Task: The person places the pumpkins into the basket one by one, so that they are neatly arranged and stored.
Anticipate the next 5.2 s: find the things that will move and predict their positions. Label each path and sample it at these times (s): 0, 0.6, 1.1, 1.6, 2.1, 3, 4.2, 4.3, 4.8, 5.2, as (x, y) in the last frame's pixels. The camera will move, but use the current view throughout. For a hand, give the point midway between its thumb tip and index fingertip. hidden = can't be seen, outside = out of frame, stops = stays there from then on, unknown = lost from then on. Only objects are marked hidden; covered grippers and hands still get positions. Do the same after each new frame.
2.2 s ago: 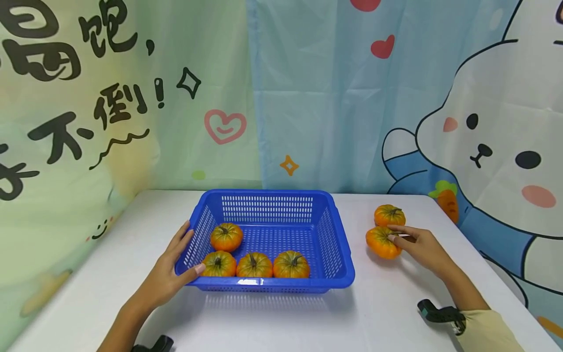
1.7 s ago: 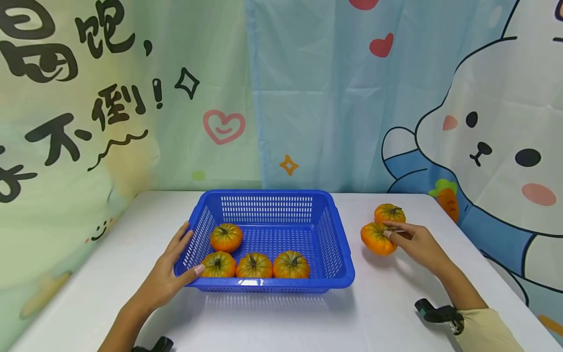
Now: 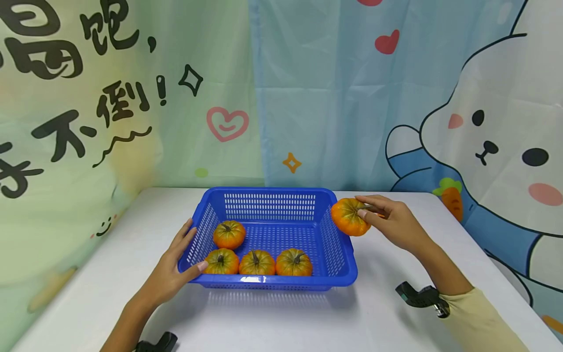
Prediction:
small orange pumpkin: (350, 217) (329, 205) (319, 199) (307, 196) (292, 198) (270, 219) (266, 238) stops
right hand: (362, 205) (342, 193) (331, 187) (318, 184) (303, 187) (276, 207) (270, 227) (271, 226) (271, 224) (276, 211)

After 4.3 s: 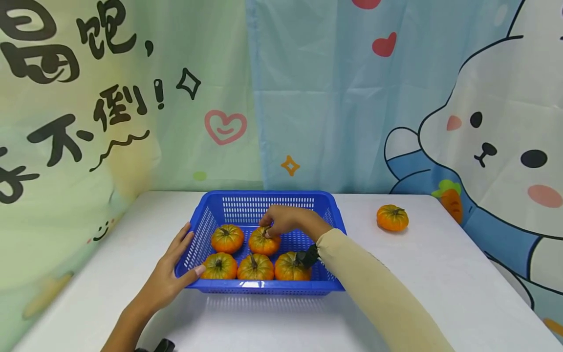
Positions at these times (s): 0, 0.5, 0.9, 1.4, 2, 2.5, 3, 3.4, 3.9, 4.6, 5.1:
right hand: (270, 230) (269, 228) (274, 214) (292, 202) (307, 198) (323, 194) (345, 193) (367, 190) (395, 187) (404, 201) (400, 202)

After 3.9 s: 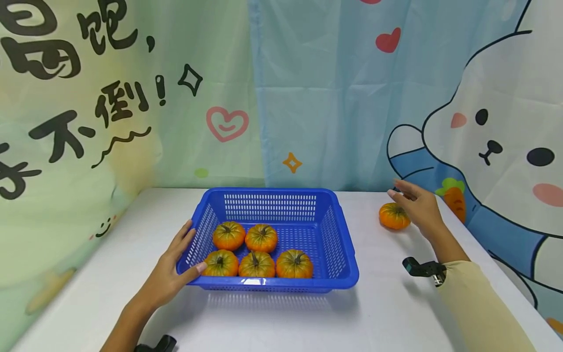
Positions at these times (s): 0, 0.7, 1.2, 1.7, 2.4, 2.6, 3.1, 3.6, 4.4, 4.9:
small orange pumpkin: (394, 217) (394, 217) (394, 217) (391, 217) (379, 211) (374, 207) (362, 196) (351, 184) (322, 183) (304, 202)
right hand: (398, 185) (406, 199) (403, 200) (397, 204) (384, 198) (380, 194) (371, 182) (360, 172) (330, 175) (311, 192)

